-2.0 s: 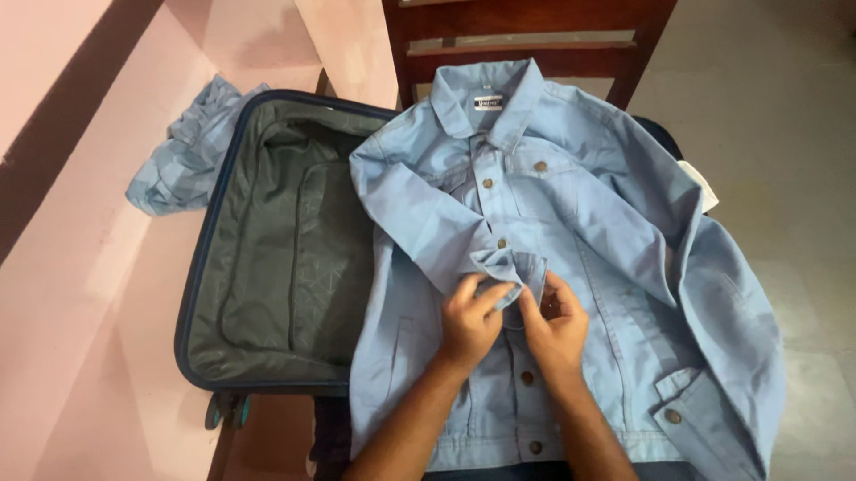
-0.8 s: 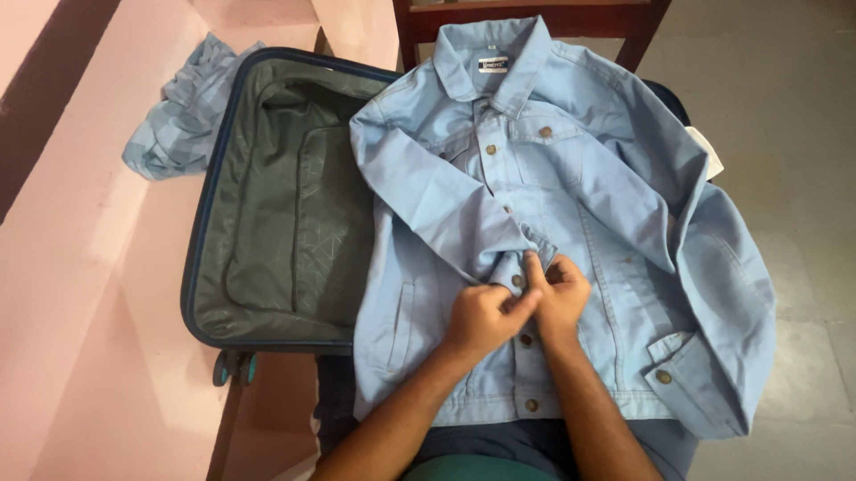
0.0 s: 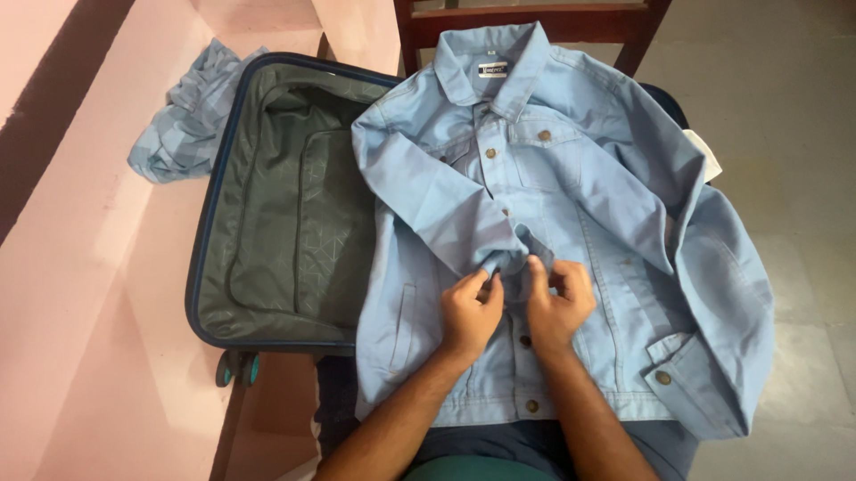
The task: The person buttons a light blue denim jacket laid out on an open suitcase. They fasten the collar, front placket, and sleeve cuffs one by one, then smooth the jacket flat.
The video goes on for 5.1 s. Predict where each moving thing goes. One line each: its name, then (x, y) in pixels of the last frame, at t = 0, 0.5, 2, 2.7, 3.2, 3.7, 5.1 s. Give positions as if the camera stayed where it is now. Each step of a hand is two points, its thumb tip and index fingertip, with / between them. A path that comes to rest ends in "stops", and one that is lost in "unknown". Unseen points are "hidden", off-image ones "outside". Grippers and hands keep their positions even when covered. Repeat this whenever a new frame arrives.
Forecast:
right hand: (532, 259)/(547, 270) (512, 262)/(517, 258) (506, 269)/(507, 262) stops

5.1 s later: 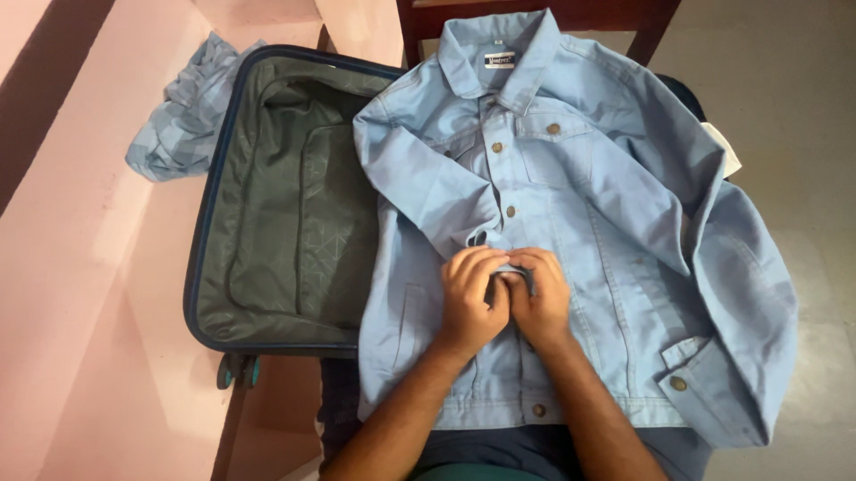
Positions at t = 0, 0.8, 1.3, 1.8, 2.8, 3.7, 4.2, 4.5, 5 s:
right hand: (510, 270)/(513, 260) (532, 268)/(528, 273) (531, 268)/(528, 263) (512, 268)/(510, 252) (514, 271)/(518, 252) (516, 271)/(519, 264) (515, 274)/(517, 266) (516, 275)/(518, 273) (513, 278)/(515, 255)

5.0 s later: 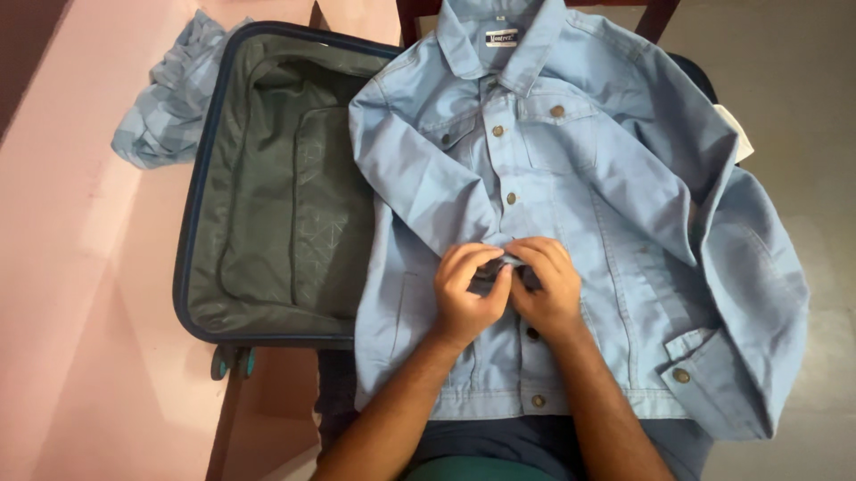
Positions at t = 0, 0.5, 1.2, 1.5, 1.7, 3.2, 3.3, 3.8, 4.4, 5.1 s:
left hand: (504, 266)/(497, 249) (489, 250)/(451, 222) (504, 261)/(479, 228) (539, 357)/(536, 314) (482, 365)/(502, 351) (164, 239)/(166, 266) (237, 257)/(246, 255) (368, 263)/(349, 234) (379, 271)/(391, 245) (486, 269)/(470, 231)
right hand: (512, 267)/(514, 244) (551, 239)/(562, 215) (567, 280)/(548, 248) (575, 312)/(566, 279) (574, 337)/(537, 319) (458, 308)/(448, 322) (456, 309)/(448, 323) (458, 311)/(448, 323) (456, 320)/(449, 327) (567, 295)/(580, 275)

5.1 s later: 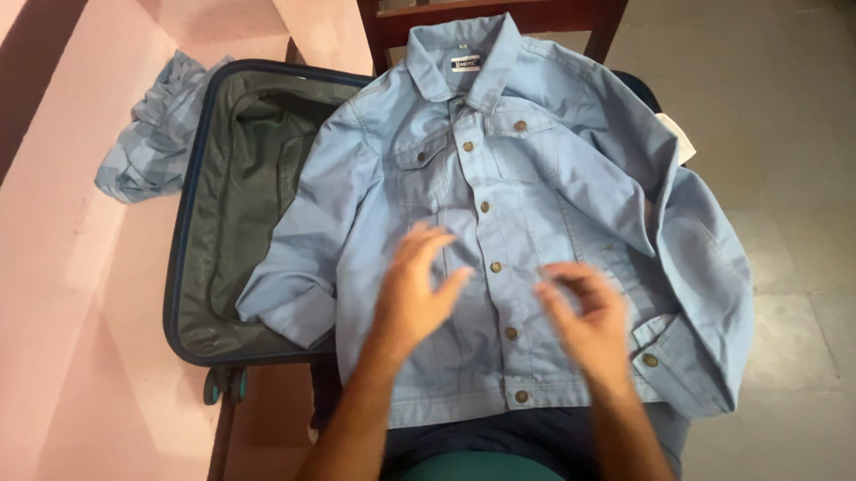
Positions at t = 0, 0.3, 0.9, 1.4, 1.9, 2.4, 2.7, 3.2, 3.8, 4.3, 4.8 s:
left hand: (464, 276)/(447, 242) (529, 309)/(518, 260) (507, 246)/(497, 248) (501, 228)/(495, 223) (525, 260)/(483, 198) (440, 230)/(490, 202) (529, 284)/(535, 262) (507, 252)/(514, 228) (502, 246)/(489, 219) (488, 244)/(493, 229) (501, 248)/(498, 245)
right hand: (541, 294)/(550, 275) (645, 307)/(740, 278) (553, 278)/(574, 246) (527, 278)/(542, 261) (526, 306)/(534, 256) (537, 291)/(540, 251) (566, 229)/(595, 211) (524, 249)/(547, 241) (516, 269)/(520, 252) (559, 253)/(560, 240) (545, 249)/(550, 250)

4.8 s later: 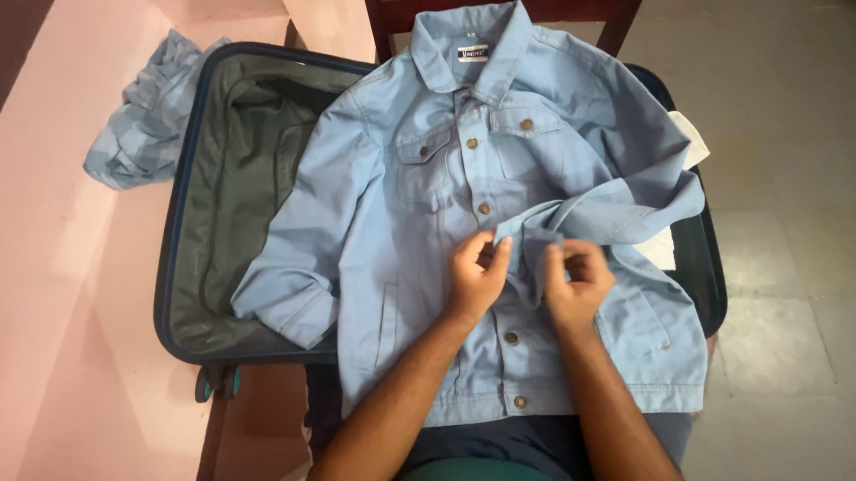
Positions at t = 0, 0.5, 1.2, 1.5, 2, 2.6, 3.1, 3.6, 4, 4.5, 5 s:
left hand: (507, 240)/(504, 237) (513, 242)/(503, 234) (539, 285)/(539, 271) (546, 336)/(553, 279) (496, 247)/(513, 238) (518, 256)/(491, 210) (487, 231)/(486, 247) (496, 242)/(496, 235) (494, 240)/(491, 235) (491, 241)/(485, 236) (498, 247)/(492, 245)
right hand: (553, 242)/(558, 243) (547, 236)/(572, 232) (676, 273)/(660, 265) (543, 254)/(543, 247) (546, 272)/(573, 237) (557, 271)/(553, 245) (522, 256)/(540, 265) (500, 274)/(533, 244) (521, 261)/(521, 240) (532, 270)/(518, 247) (515, 273)/(513, 260)

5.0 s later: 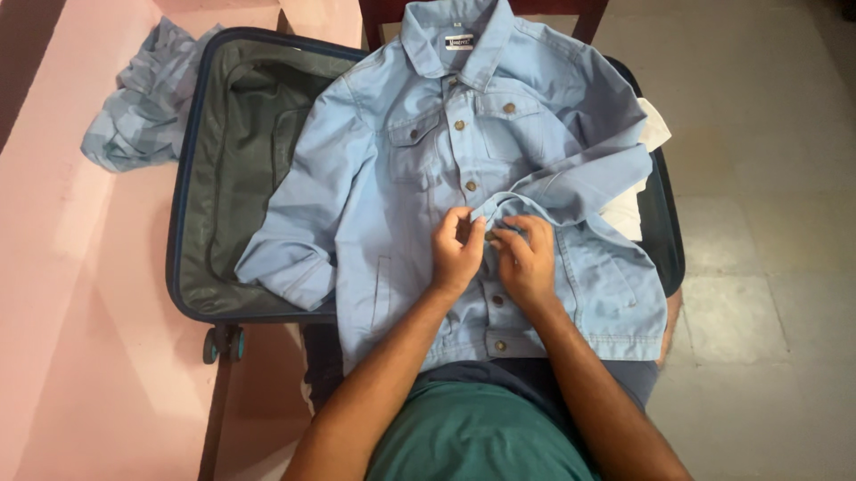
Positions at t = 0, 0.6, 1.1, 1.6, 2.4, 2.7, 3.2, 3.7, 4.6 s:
left hand: (483, 220)/(478, 219) (478, 225)/(475, 220) (480, 227)/(473, 224) (473, 223)/(464, 221) (492, 235)/(494, 228) (500, 245)/(493, 229) (491, 243)/(489, 229) (475, 242)/(489, 227) (475, 232)/(483, 235)
right hand: (500, 243)/(498, 230) (490, 249)/(481, 234) (487, 252)/(496, 240) (498, 241)/(508, 232) (521, 239)/(512, 229) (511, 239)/(511, 232) (506, 244)/(495, 226) (505, 242)/(498, 228) (495, 244)/(497, 229)

